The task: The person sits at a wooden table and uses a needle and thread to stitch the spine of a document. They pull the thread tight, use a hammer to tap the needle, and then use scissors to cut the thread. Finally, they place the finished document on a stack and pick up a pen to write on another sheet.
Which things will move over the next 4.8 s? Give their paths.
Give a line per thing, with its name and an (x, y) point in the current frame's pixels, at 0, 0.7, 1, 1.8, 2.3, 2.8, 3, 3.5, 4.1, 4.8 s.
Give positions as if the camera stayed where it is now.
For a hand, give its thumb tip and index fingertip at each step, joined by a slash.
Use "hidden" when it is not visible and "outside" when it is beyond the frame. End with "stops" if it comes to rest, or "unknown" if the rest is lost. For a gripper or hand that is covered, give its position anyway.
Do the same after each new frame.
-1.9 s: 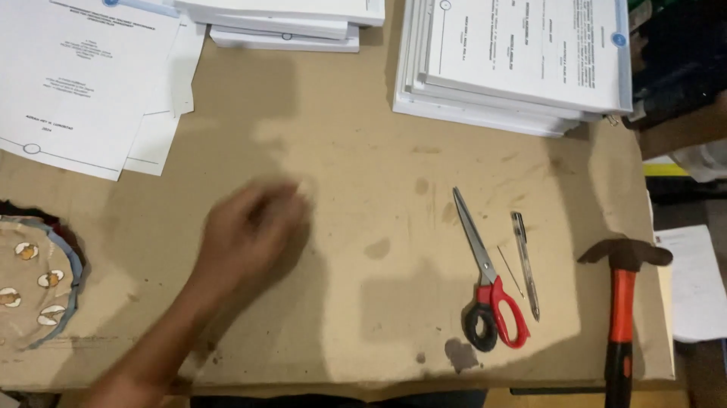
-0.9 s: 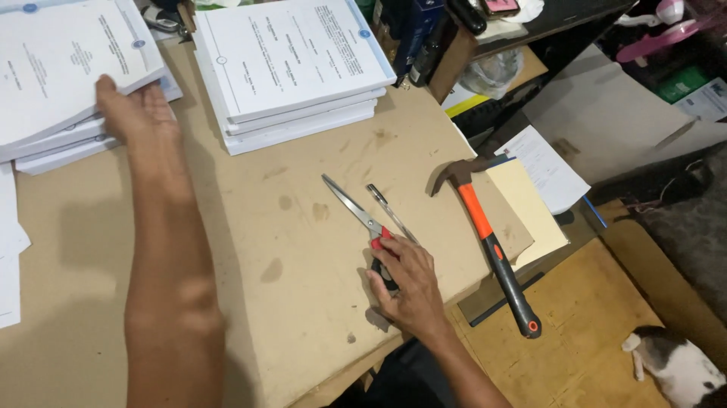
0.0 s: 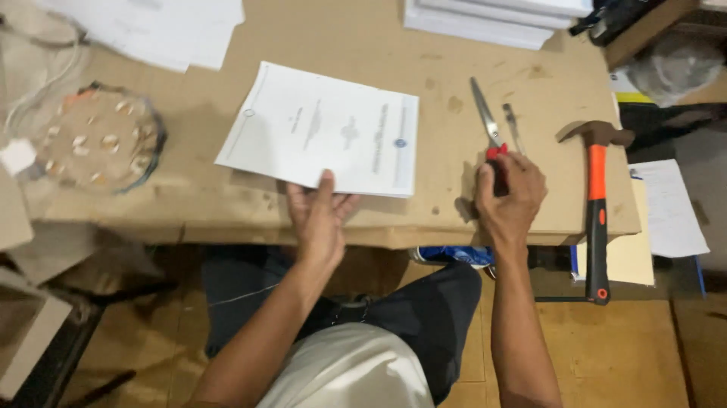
thick printed document: (324, 129) (330, 190) (255, 159) (331, 176) (331, 177) (320, 171) (325, 179) (321, 187) (322, 180) (320, 191)
printed title page sheet: hidden hidden hidden hidden hidden hidden hidden (304, 184) (306, 169) outside
clear pen with black cap: (515, 129) (515, 129) (515, 129) (515, 129) (515, 129) (515, 129) (519, 133) (453, 154) (415, 173) (482, 162)
left hand: (328, 170)/(310, 165) (306, 233)/(317, 242) (196, 121)/(201, 127) (291, 240)/(281, 175) (240, 209)/(249, 145) (317, 263)/(317, 248) (303, 260)/(306, 247) (244, 243)/(245, 199) (294, 260)/(294, 248) outside
right hand: (481, 172)/(491, 162) (450, 255)/(448, 246) (453, 274)/(450, 268) (421, 242)/(429, 226) (371, 282)/(371, 269) (535, 160)/(541, 147) (530, 158)/(541, 136) (446, 184)/(441, 170) (417, 177)/(416, 165) (457, 146)/(438, 144)

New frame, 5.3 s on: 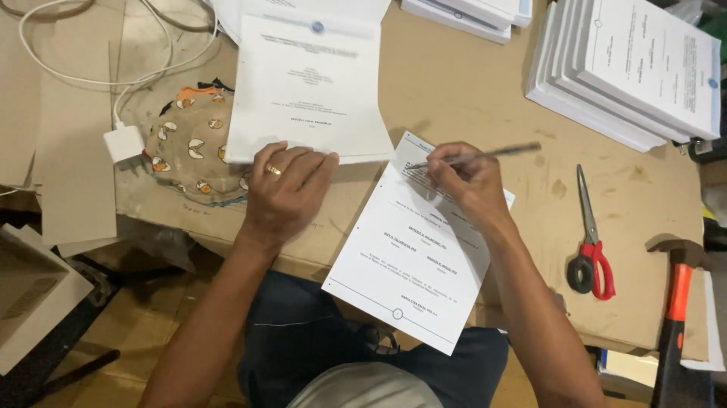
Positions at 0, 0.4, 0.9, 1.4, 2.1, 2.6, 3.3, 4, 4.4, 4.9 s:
clear pen with black cap: (483, 155) (453, 132) (445, 130) (445, 130) (444, 129) (447, 129) (449, 127) (450, 126) (463, 123) (585, 192)
left hand: (332, 163)/(333, 161) (322, 165)/(343, 158) (355, 201)/(369, 189) (355, 202)/(368, 190) (354, 200)/(368, 189) (354, 200)/(368, 188) (354, 200)/(366, 186) (354, 198)/(364, 186) (349, 193)/(362, 176) (280, 133)/(225, 66)
right hand: (431, 166)/(429, 159) (410, 153)/(404, 149) (405, 156)/(400, 153) (404, 155)/(399, 153) (404, 154)/(398, 153) (405, 153)/(399, 151) (409, 154)/(402, 150) (408, 151)/(403, 149) (418, 142)/(412, 140) (550, 214)/(572, 251)

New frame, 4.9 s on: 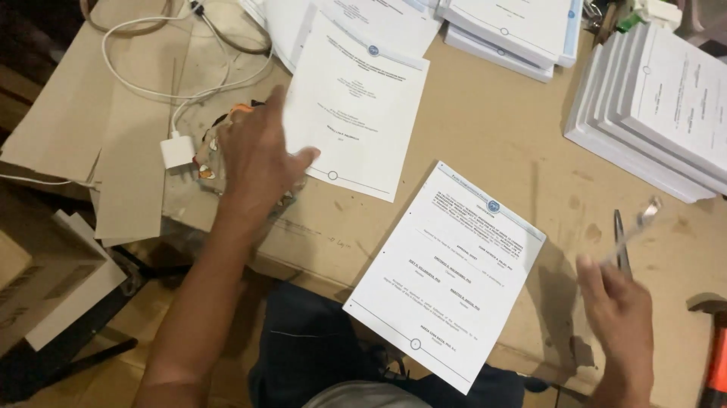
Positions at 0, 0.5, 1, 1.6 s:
printed title page sheet: (352, 108) (338, 55) (381, 68) (381, 68)
clear pen with black cap: (622, 244) (638, 319) (637, 318) (626, 299)
left hand: (317, 154)/(276, 89) (252, 28)/(266, 48) (325, 104)/(315, 106) (350, 75)/(330, 65)
right hand: (582, 259)/(603, 301) (596, 312)/(581, 348) (599, 314)/(591, 355) (598, 311)/(593, 343)

